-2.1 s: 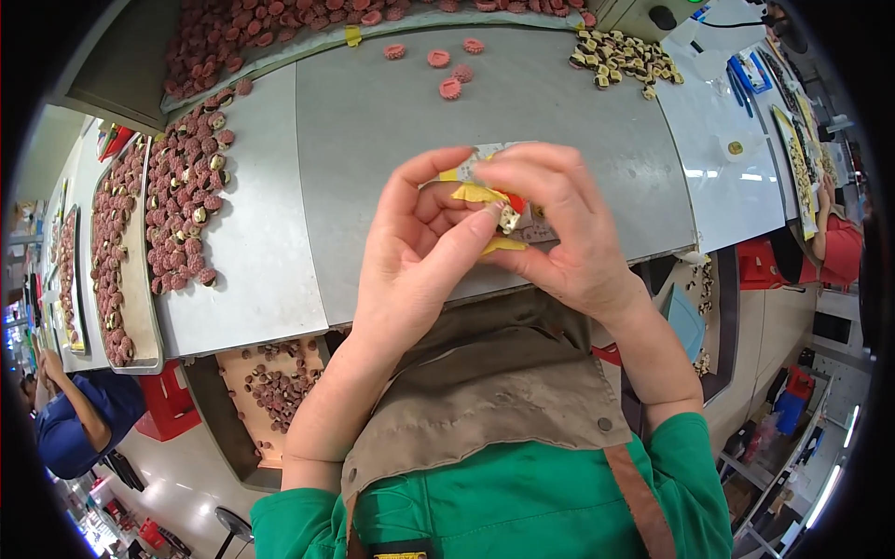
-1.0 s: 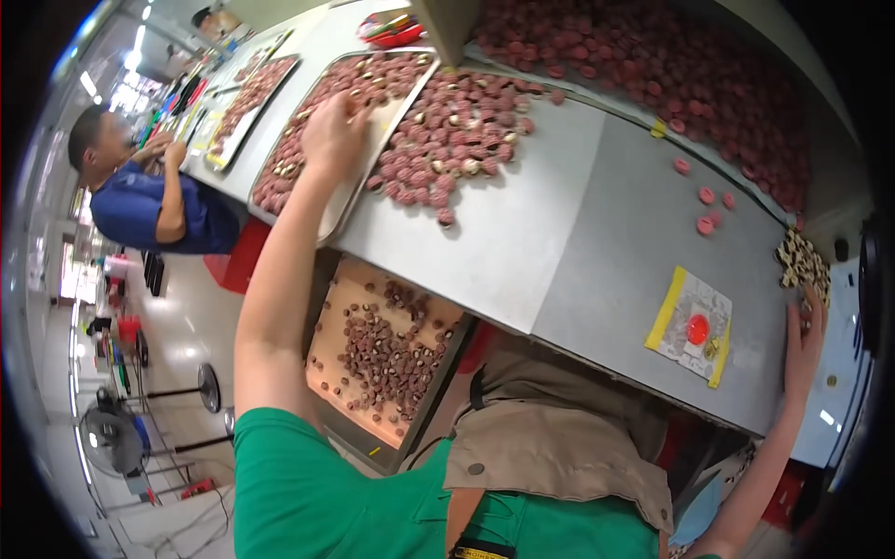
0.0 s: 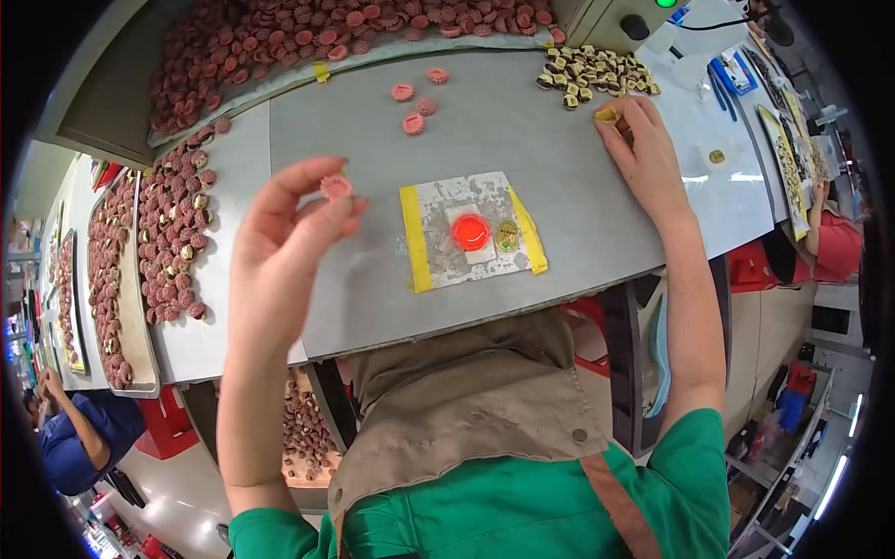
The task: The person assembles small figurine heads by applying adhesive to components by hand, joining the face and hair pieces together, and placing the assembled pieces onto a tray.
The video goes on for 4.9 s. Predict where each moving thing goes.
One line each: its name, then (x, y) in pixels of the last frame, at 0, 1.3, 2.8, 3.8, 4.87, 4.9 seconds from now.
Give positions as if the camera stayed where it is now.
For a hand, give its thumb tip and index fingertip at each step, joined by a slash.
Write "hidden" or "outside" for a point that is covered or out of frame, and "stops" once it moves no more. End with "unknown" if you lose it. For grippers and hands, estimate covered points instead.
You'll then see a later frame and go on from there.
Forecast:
pink hair piece: (336, 187) (394, 215) (424, 226) hidden hidden hidden
pink hair piece: (413, 123) (413, 123) (413, 123) (413, 123) (367, 182) (368, 191)
cream figurine face piece: hidden (514, 175) (440, 227) hidden hidden hidden
left hand: (336, 198)/(338, 165) (366, 220)/(395, 179) (420, 242)/(409, 193) (153, 227)/(147, 222) (376, 192)/(385, 162) (372, 200)/(380, 167)
right hand: (604, 124)/(608, 111) (535, 180)/(525, 159) (444, 247)/(444, 202) (608, 132)/(605, 98) (575, 157)/(567, 134) (564, 165)/(553, 142)

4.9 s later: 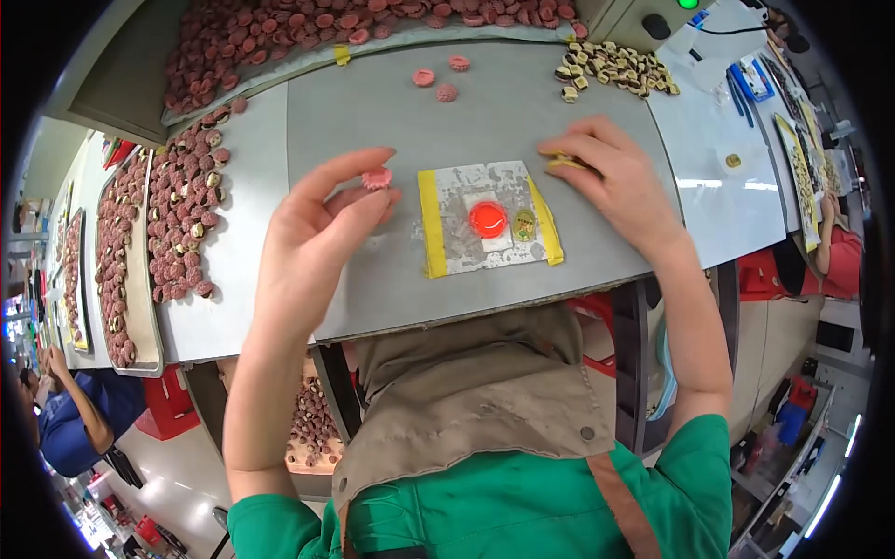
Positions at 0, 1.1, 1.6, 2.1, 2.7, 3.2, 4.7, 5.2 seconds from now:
pink hair piece: (376, 179) (415, 215) (424, 219) (445, 221) (487, 250) hidden hidden hidden
pink hair piece: (424, 77) (424, 77) (424, 77) (424, 77) (424, 77) (424, 77) (382, 181) (421, 197)
cream figurine face piece: hidden (486, 220) (488, 216) (460, 224) (496, 256) hidden hidden hidden
left hand: (379, 188)/(389, 157) (396, 225)/(417, 181) (400, 221)/(421, 187) (438, 236)/(437, 203) (499, 271)/(466, 194) (238, 186)/(241, 183) (370, 184)/(385, 157) (387, 198)/(417, 167)
right hand: (569, 161)/(559, 138) (510, 230)/(495, 209) (509, 232)/(499, 211) (462, 247)/(468, 211) (474, 260)/(485, 232) (593, 144)/(600, 102) (583, 149)/(584, 127) (577, 175)/(577, 133)

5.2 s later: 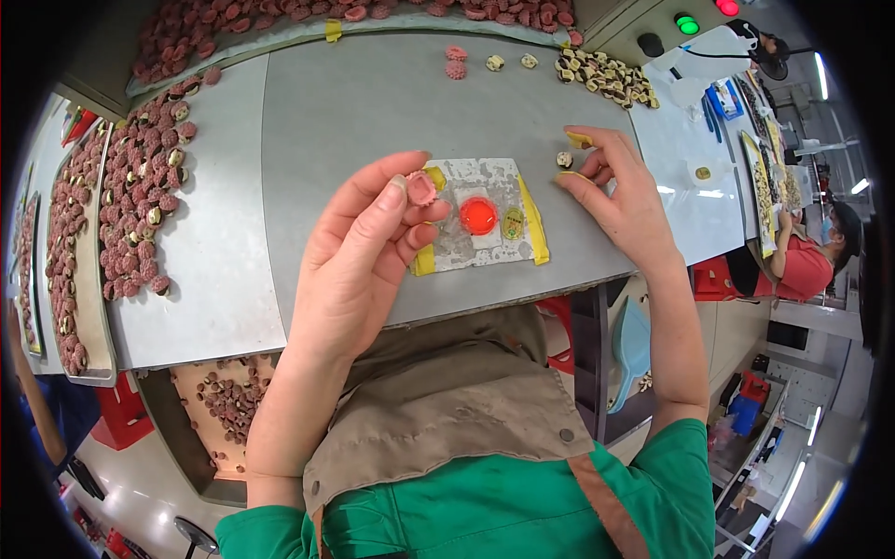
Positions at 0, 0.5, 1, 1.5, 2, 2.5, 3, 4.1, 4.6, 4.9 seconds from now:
pink hair piece: (421, 189) (419, 186) (422, 188) (440, 193) (464, 215) (471, 230) hidden hidden hidden hidden
pink hair piece: (456, 70) (456, 70) (456, 70) (456, 70) (456, 70) (456, 70) (456, 70) hidden (414, 194) (411, 195)
cream figurine face piece: (565, 161) (538, 174) (480, 217) (481, 188) (477, 223) (480, 236) hidden hidden hidden hidden
cream figurine face piece: (495, 63) (495, 63) (495, 63) (495, 63) (495, 63) (495, 63) (495, 63) (559, 134) (552, 143) (547, 148)
left hand: (384, 186)/(416, 155) (382, 185)/(416, 154) (388, 188)/(419, 155) (405, 184)/(440, 169) (455, 217)/(446, 170) (486, 245)/(463, 168) (149, 166)/(139, 153) (379, 134)/(385, 123) (374, 190)/(413, 160) (372, 193)/(412, 161)
right hand: (570, 179)/(573, 138) (556, 189)/(549, 167) (504, 226)/(487, 202) (487, 210)/(475, 180) (466, 238)/(476, 187) (465, 242)/(487, 219) (571, 206)/(581, 167) (570, 147)/(562, 125) (561, 156)/(555, 141) (567, 159)/(560, 126)

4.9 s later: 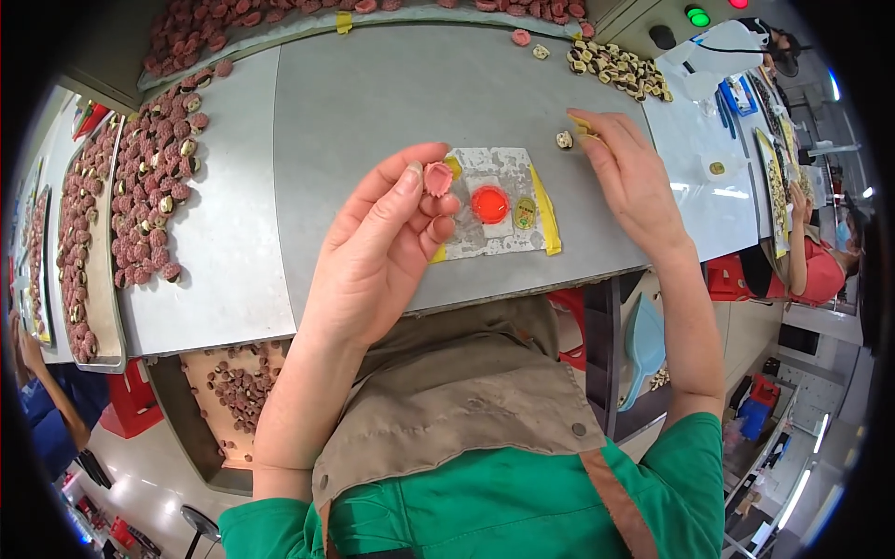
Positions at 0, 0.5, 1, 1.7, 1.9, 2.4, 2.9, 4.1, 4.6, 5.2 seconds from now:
pink hair piece: (438, 177) (439, 182) (441, 179) (480, 189) (493, 205) (520, 238) hidden hidden hidden hidden
pink hair piece: (522, 38) (522, 38) (522, 38) (522, 38) (522, 38) (522, 38) (522, 38) (440, 55) (435, 160) (466, 173)
cream figurine face piece: (565, 140) (529, 175) (494, 207) (492, 190) (502, 219) (530, 241) hidden hidden hidden hidden
cream figurine face piece: (540, 52) (540, 52) (540, 52) (540, 52) (540, 52) (540, 52) (540, 52) (604, 120) (598, 126) (513, 195)
left hand: (400, 175)/(438, 147) (405, 181)/(437, 145) (410, 179)/(439, 149) (470, 194)/(478, 172) (487, 218)/(481, 180) (527, 254)/(507, 169) (183, 127)/(174, 124) (434, 58)/(439, 53) (432, 168)/(437, 132) (435, 169)/(460, 144)
right hand: (583, 150)/(577, 118) (555, 187)/(540, 165) (518, 219)/(501, 197) (501, 211)/(503, 175) (495, 234)/(508, 195) (497, 247)/(516, 222) (594, 209)/(604, 166) (595, 133)/(607, 109) (602, 137)/(602, 119) (537, 204)/(522, 179)

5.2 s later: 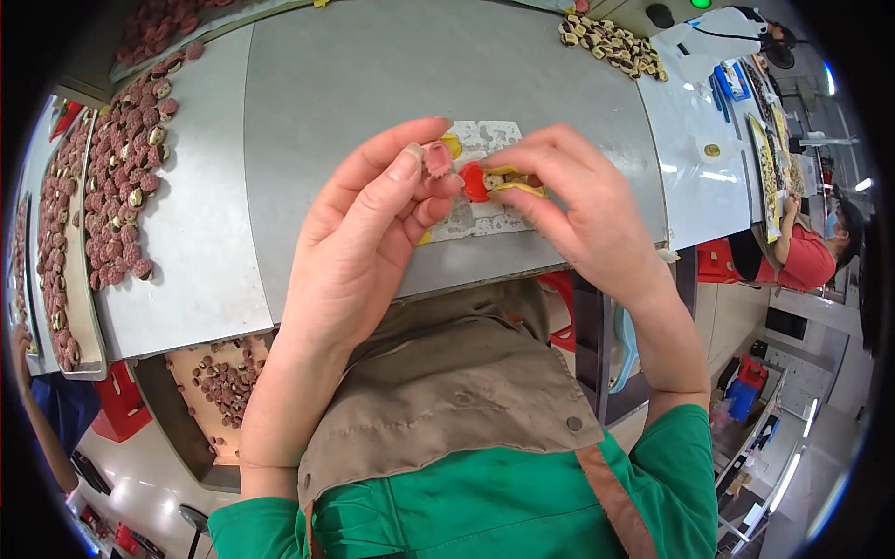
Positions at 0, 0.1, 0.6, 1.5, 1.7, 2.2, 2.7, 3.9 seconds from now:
pink hair piece: (438, 158) (439, 159) (428, 157) (465, 188) (468, 201) hidden hidden hidden
cream figurine face piece: (492, 180) (485, 177) (477, 185) (476, 191) (482, 210) hidden hidden hidden
left hand: (402, 154)/(433, 123) (404, 157)/(435, 124) (396, 153)/(433, 125) (452, 191)/(441, 129) (487, 218)/(435, 119) (356, 156)/(347, 116) (74, 159)/(65, 150) (410, 111)/(420, 88)
right hand: (519, 188)/(503, 162) (507, 189)/(490, 162) (503, 192)/(487, 170) (463, 207)/(483, 146) (458, 219)/(468, 175) (525, 209)/(531, 147) (634, 176)/(632, 144) (620, 129)/(617, 111)

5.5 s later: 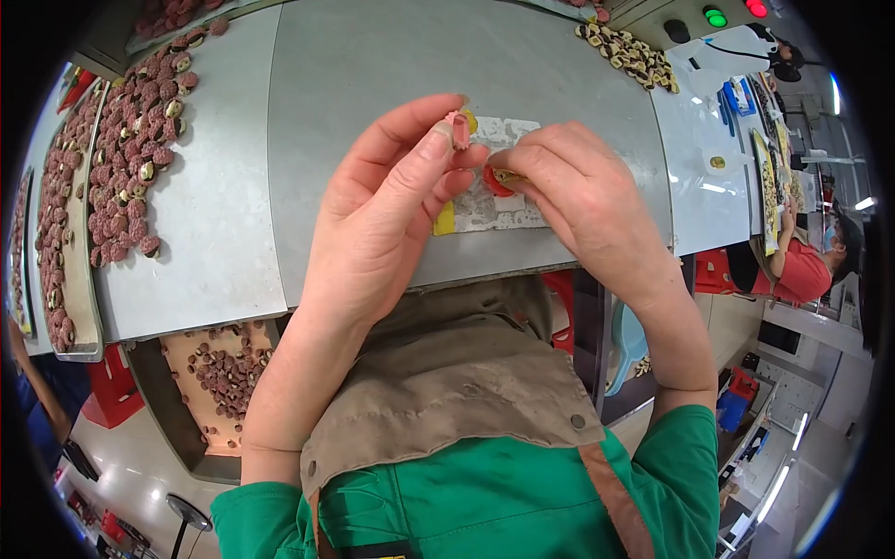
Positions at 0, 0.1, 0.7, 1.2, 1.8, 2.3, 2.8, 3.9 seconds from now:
pink hair piece: (459, 131) (465, 138) (505, 155) (523, 204) hidden hidden hidden hidden
cream figurine face piece: (501, 175) (504, 181) (517, 164) (534, 212) hidden hidden hidden hidden
left hand: (431, 132)/(454, 99) (440, 135)/(459, 104) (495, 169)/(501, 139) (531, 223)/(504, 126) (132, 128)/(128, 119) (124, 53)/(118, 42) outside (421, 157)/(453, 119)
right hand: (529, 186)/(519, 167) (527, 189)/(517, 170) (517, 187)/(530, 150) (503, 219)/(528, 185) (617, 194)/(633, 153) (639, 162)/(645, 130) (586, 58)/(595, 41) (580, 144)/(606, 134)

